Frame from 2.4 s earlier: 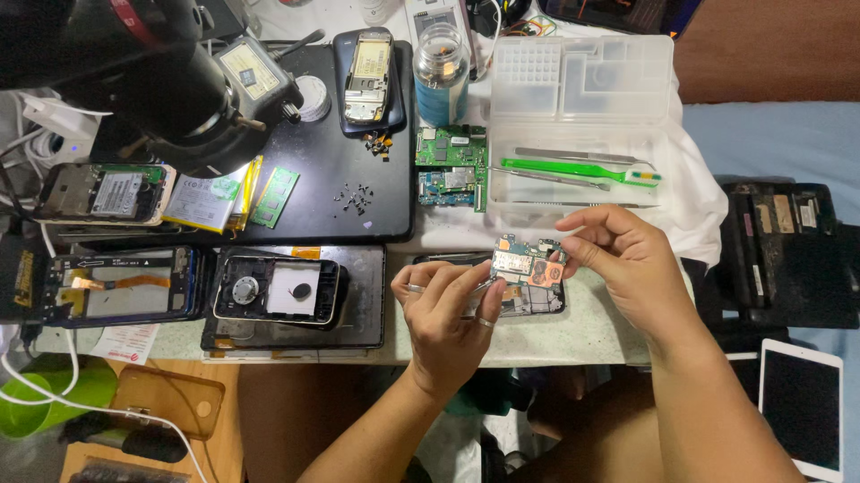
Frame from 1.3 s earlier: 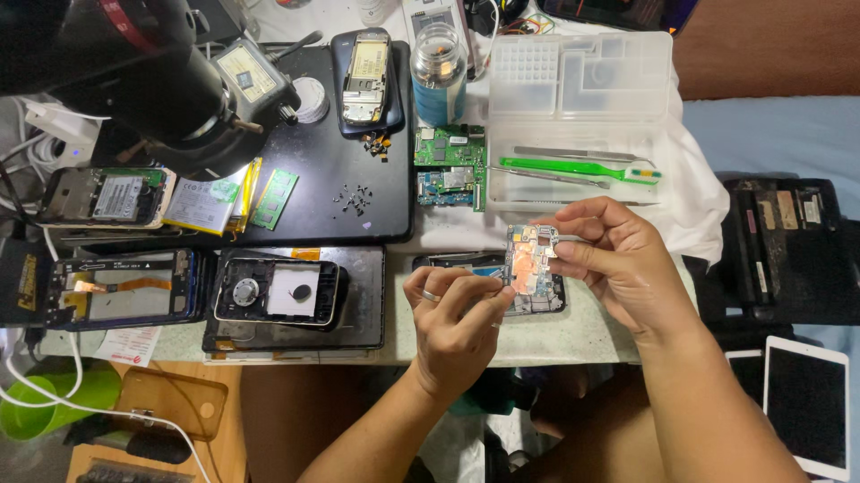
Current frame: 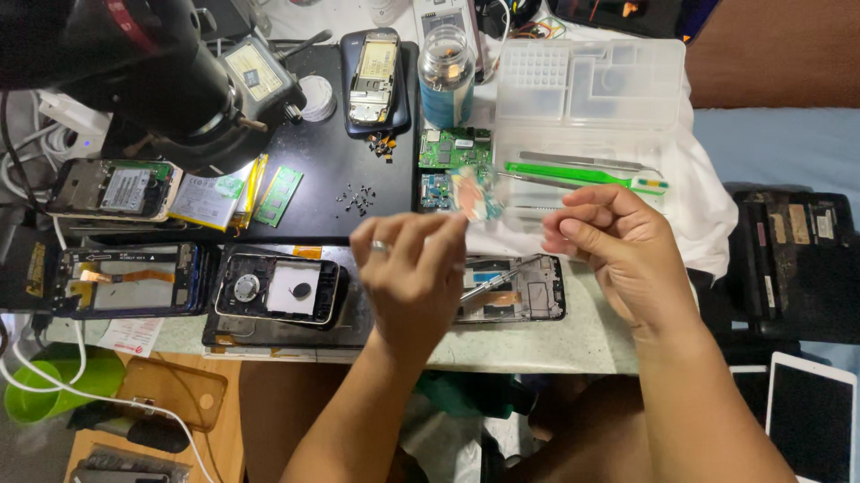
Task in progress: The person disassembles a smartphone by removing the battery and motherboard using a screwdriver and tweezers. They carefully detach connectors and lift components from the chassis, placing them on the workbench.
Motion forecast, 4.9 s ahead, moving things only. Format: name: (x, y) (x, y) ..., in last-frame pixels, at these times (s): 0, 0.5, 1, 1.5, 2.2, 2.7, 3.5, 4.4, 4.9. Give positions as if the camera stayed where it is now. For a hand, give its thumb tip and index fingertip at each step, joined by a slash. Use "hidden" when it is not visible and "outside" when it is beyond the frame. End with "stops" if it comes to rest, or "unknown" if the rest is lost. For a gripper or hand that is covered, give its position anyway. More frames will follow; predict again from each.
phone motherboard with copper patch: (476, 196) (463, 144) (438, 167) stops
red-capped precision screwdriver: (489, 283) (489, 283) (484, 281) (413, 307) (386, 344) (394, 325) (398, 322) (394, 359) (402, 361)
smartphone chassis with orange ribbon and blue strip: (497, 290) (497, 290) (497, 290) (474, 293) (476, 294) (495, 300) (519, 308) (517, 272) (533, 281)
left hand: (462, 229)/(459, 218) (448, 170)/(450, 170) (469, 308)/(459, 295) (393, 337)/(388, 324) (397, 341)/(374, 336) (411, 324)/(382, 311) (413, 325)/(386, 314) (418, 356)/(368, 361) (423, 358)/(384, 364)
right hand: (569, 220)/(570, 202) (553, 221)/(567, 239) (522, 294)/(529, 283) (533, 316)/(533, 305) (518, 316)/(512, 281) (529, 330)/(532, 298) (572, 298)/(577, 279) (573, 274)/(565, 263) (574, 305)/(563, 279)

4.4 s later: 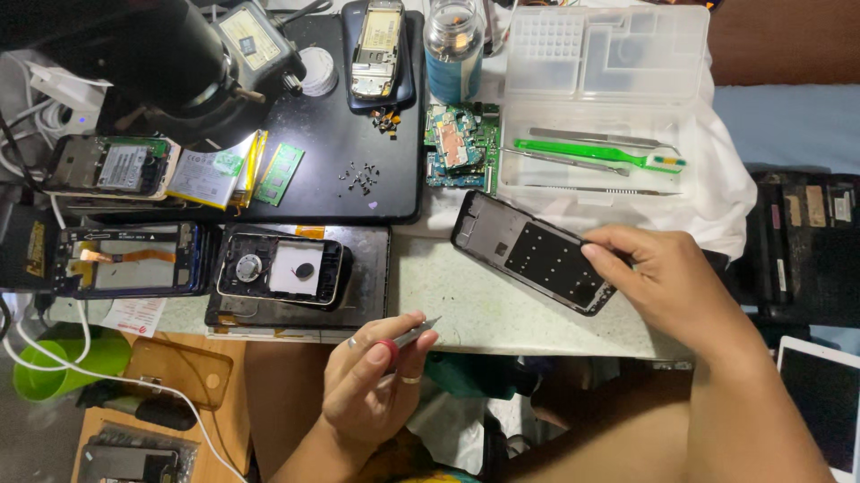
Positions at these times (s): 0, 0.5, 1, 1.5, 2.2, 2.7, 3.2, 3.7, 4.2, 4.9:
red-capped precision screwdriver: (406, 339) (414, 342) (414, 346) (411, 340) (418, 306) (436, 300) (438, 299) (455, 279) (446, 286) (453, 300)
smartphone chassis with orange ribbon and blue strip: (533, 252) (551, 261) (514, 282) (514, 282) (519, 277) (530, 283) (530, 286) stops
left hand: (429, 337)/(379, 341) (435, 339)/(396, 345) (437, 336)/(397, 352) (428, 338)/(391, 351) (432, 310)/(402, 294) (449, 305)/(421, 293) (447, 305)/(425, 290) (460, 283)/(448, 252) (450, 298)/(430, 273) (445, 305)/(437, 284)
right hand: (590, 256)/(582, 244) (592, 287)/(581, 260) (586, 280)/(585, 268) (614, 239)/(613, 227) (481, 319)/(475, 286) (476, 332)/(468, 293) (482, 332)/(469, 293) (470, 371)/(471, 343) (500, 342)/(493, 322) (461, 319)/(461, 294)

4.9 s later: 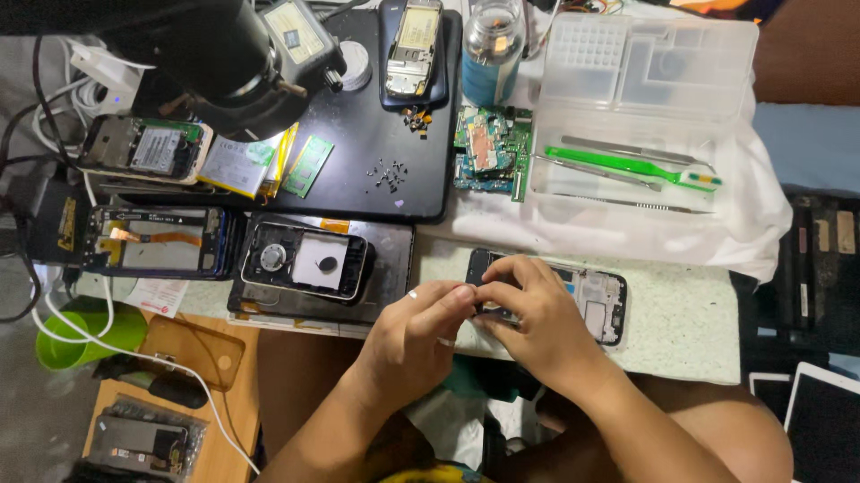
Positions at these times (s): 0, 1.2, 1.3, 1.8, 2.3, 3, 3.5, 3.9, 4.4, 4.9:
red-capped precision screwdriver: (472, 303) (475, 305) (480, 311) (473, 297) (479, 303) (487, 307) (470, 301) (459, 298) (461, 298) (454, 303)
left hand: (464, 308)/(461, 288) (476, 315)/(469, 299) (486, 313)/(477, 300) (477, 304)/(467, 285) (475, 317)/(474, 297) (485, 314)/(486, 298) (471, 310)/(463, 296) (465, 311)/(450, 291) (465, 308)/(453, 291) (461, 311)/(432, 291)
right hand: (477, 323)/(479, 297) (477, 323)/(479, 299) (477, 324)/(479, 298) (480, 322)/(479, 301) (482, 313)/(479, 297) (483, 312)/(484, 298) (493, 299)/(481, 287) (492, 302)/(482, 289) (487, 311)/(482, 292) (474, 320)/(478, 309)

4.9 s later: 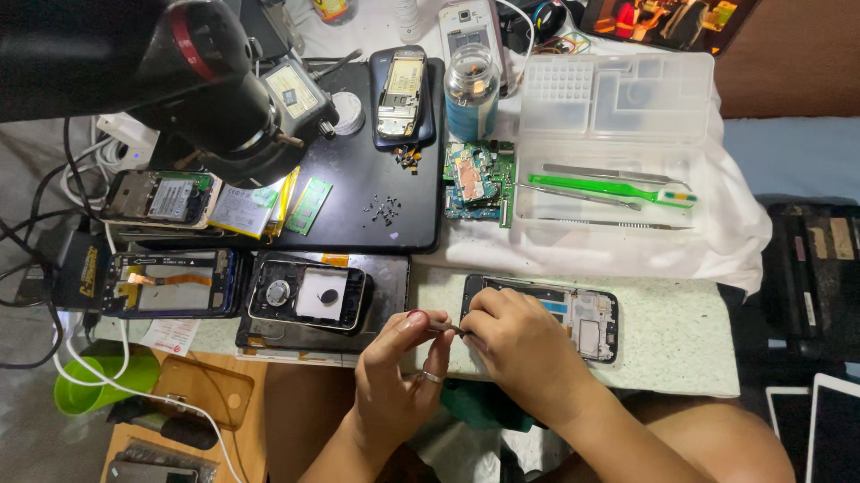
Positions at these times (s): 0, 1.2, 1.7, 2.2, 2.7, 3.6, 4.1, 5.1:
red-capped precision screwdriver: (441, 326) (428, 331) (426, 332) (430, 331) (437, 319) (453, 306) (454, 304) (473, 316)
left hand: (450, 334)/(417, 315) (439, 340)/(412, 330) (441, 340)/(415, 330) (442, 340)/(419, 330) (448, 326)/(423, 316) (461, 320)/(450, 302) (464, 318)/(454, 299) (474, 318)/(470, 297)
right hand: (465, 342)/(469, 332) (460, 338)/(456, 322) (455, 338)/(446, 308) (460, 338)/(448, 304) (498, 303)/(491, 281) (487, 331)/(482, 291) (485, 331)/(479, 298) (476, 324)/(472, 308)

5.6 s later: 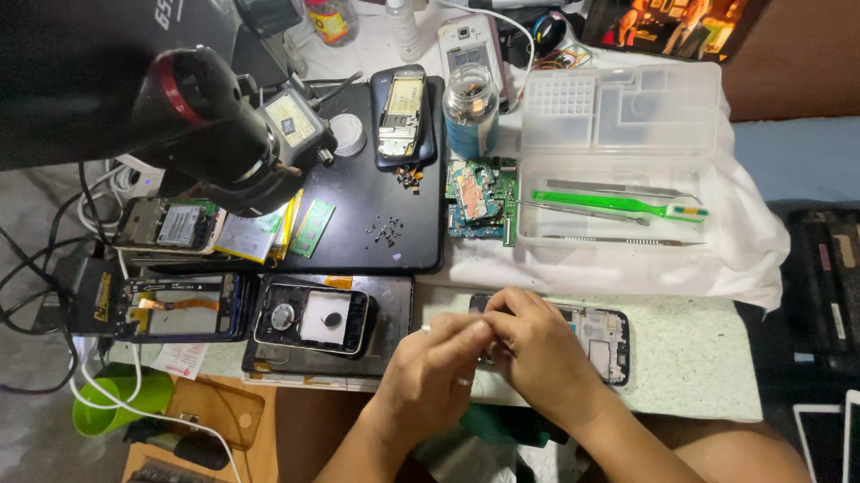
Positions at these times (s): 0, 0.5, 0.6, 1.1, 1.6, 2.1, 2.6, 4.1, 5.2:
red-capped precision screwdriver: (486, 335) (463, 319) (461, 327) (457, 325) (449, 320) (444, 317) (432, 316) (448, 318) (454, 291)
left hand: (480, 345)/(480, 325) (469, 332)/(453, 311) (474, 333)/(451, 308) (470, 329)/(449, 303) (463, 328)/(431, 313) (453, 323)/(430, 310) (444, 320)/(420, 312) (455, 321)/(432, 308) (467, 309)/(440, 281)
right hand: (484, 339)/(478, 323) (489, 330)/(479, 318) (487, 327)/(479, 317) (491, 327)/(477, 305) (489, 332)/(477, 304) (470, 333)/(455, 293) (469, 331)/(445, 291) (494, 320)/(488, 278) (486, 327)/(483, 275)

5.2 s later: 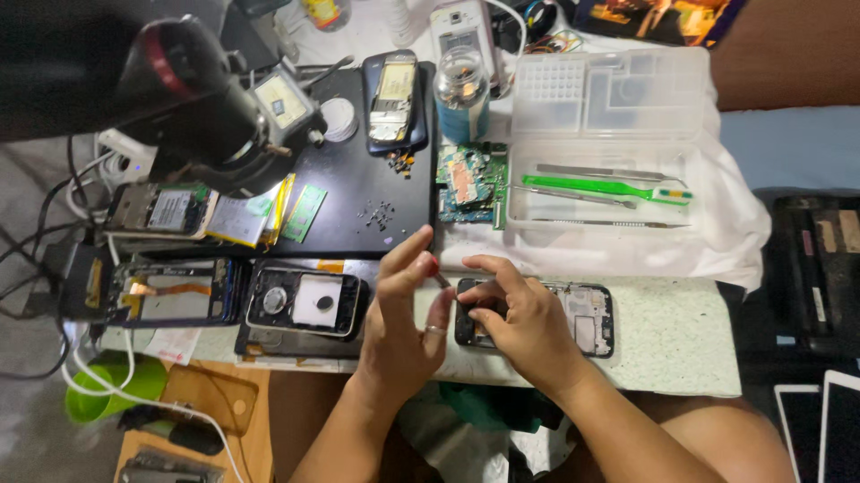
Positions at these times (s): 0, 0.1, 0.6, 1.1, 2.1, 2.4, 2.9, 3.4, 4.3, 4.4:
red-capped precision screwdriver: (439, 276) (441, 287) (445, 296) (441, 293) (438, 290) (434, 287) (450, 291) (461, 292) (475, 296) (473, 295)
left hand: (453, 294)/(425, 266) (455, 289)/(431, 263) (455, 300)/(438, 275) (456, 297)/(431, 270) (454, 304)/(421, 280) (449, 300)/(413, 278) (462, 299)/(437, 276) (467, 304)/(453, 287) (482, 302)/(469, 289) (483, 293)/(465, 275)
right hand: (473, 313)/(469, 262) (471, 315)/(467, 265) (469, 319)/(463, 266) (473, 309)/(469, 261) (468, 311)/(467, 261) (482, 294)/(483, 251) (482, 294)/(480, 254) (476, 301)/(476, 259) (476, 303)/(476, 257) (489, 305)/(476, 259)

